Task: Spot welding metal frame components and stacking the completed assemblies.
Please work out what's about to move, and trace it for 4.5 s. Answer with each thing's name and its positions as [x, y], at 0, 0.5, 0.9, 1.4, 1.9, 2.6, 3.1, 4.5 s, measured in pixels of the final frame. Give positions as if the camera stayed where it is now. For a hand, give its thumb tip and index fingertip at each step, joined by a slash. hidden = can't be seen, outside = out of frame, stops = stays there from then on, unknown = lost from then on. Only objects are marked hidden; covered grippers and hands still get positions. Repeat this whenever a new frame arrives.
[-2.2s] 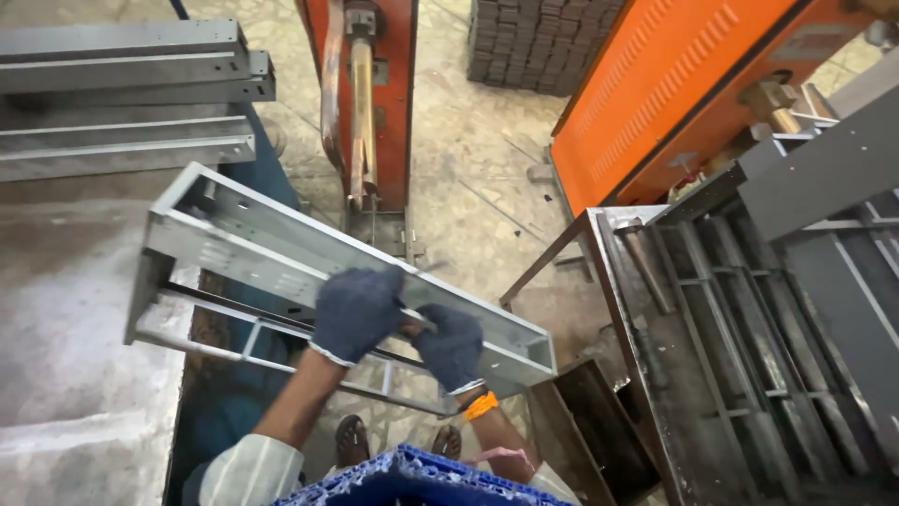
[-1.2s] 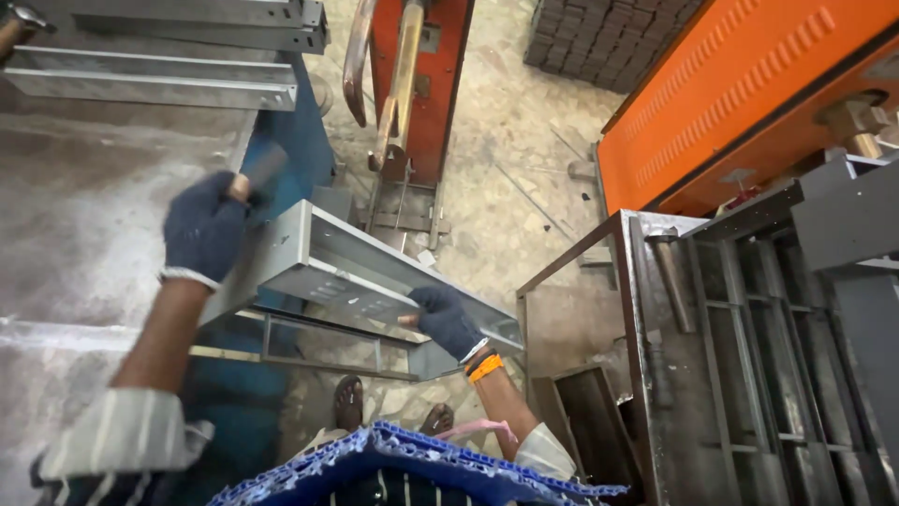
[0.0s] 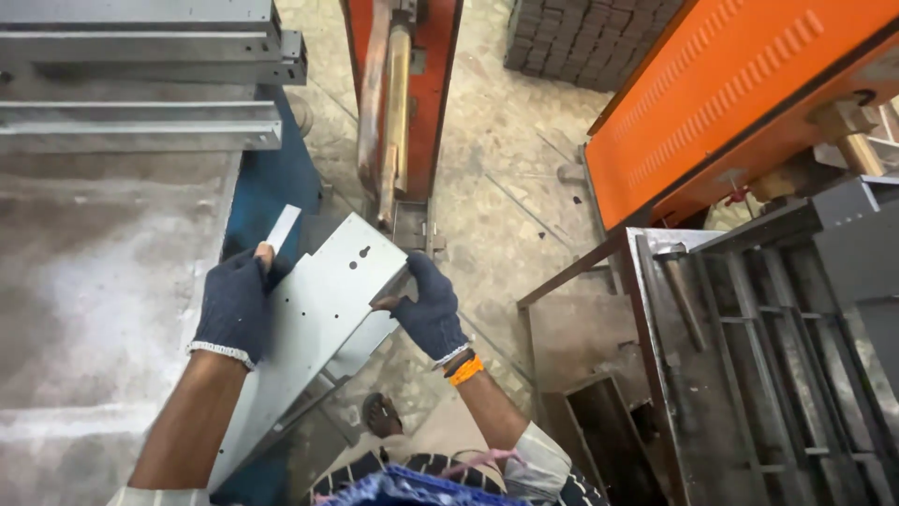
grey sheet-metal frame assembly: [302, 337] [306, 295] [308, 291] [297, 290] [315, 285] [314, 287] [315, 284] [309, 304]
small flat metal strip: [282, 229] [291, 179] [295, 182] [331, 251] [438, 223] hidden hidden hidden
left hand: [265, 244]/[279, 261] [275, 195]/[290, 211] [280, 198]/[297, 217] [303, 256]/[315, 246] [335, 228]/[309, 179] [329, 210]/[323, 182] [328, 210]/[322, 189] [317, 230]/[311, 206]
right hand: [371, 302]/[397, 261] [379, 243]/[402, 200] [383, 239]/[406, 197] [364, 260]/[376, 246] [449, 236]/[447, 226] [414, 195]/[405, 182] [376, 246]/[395, 174] [358, 256]/[395, 199]

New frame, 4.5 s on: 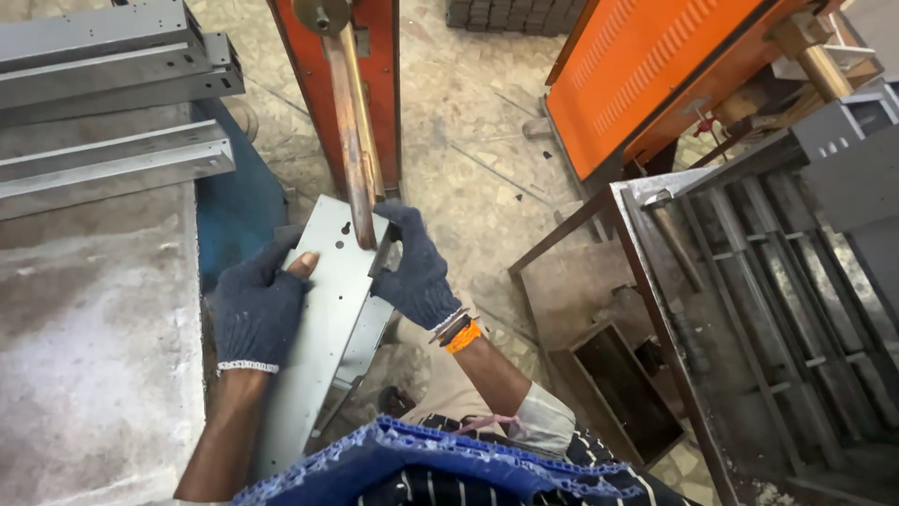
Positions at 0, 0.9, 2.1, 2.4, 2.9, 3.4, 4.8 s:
grey sheet-metal frame assembly: [317, 337] [315, 339] [307, 345] [310, 342] [312, 342] [312, 339] [317, 319]
left hand: [308, 260]/[295, 235] [313, 262]/[299, 243] [314, 258]/[300, 236] [312, 255]/[297, 236] [315, 256]/[301, 236] [315, 259]/[302, 235] [318, 238]/[306, 220]
right hand: [355, 275]/[380, 209] [387, 229]/[378, 215] [356, 276]/[383, 212] [354, 274]/[383, 213] [353, 277]/[383, 212] [355, 278]/[383, 214] [366, 254]/[393, 200]

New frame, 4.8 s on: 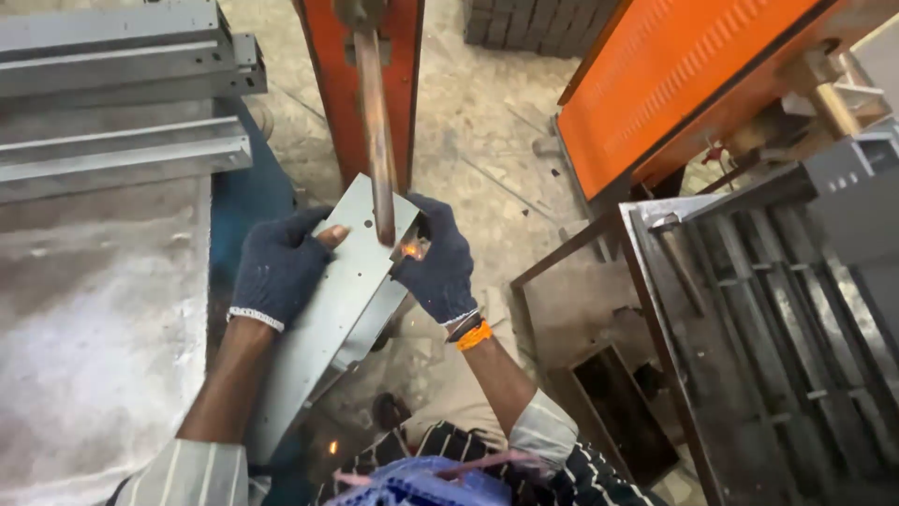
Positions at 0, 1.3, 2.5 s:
grey sheet-metal frame assembly: [332, 312] [298, 348] [421, 440]
left hand: [338, 233]/[327, 214] [314, 243]/[312, 248] [478, 330]/[471, 315]
right hand: [383, 252]/[413, 200] [424, 271]/[421, 246] [513, 326]/[508, 316]

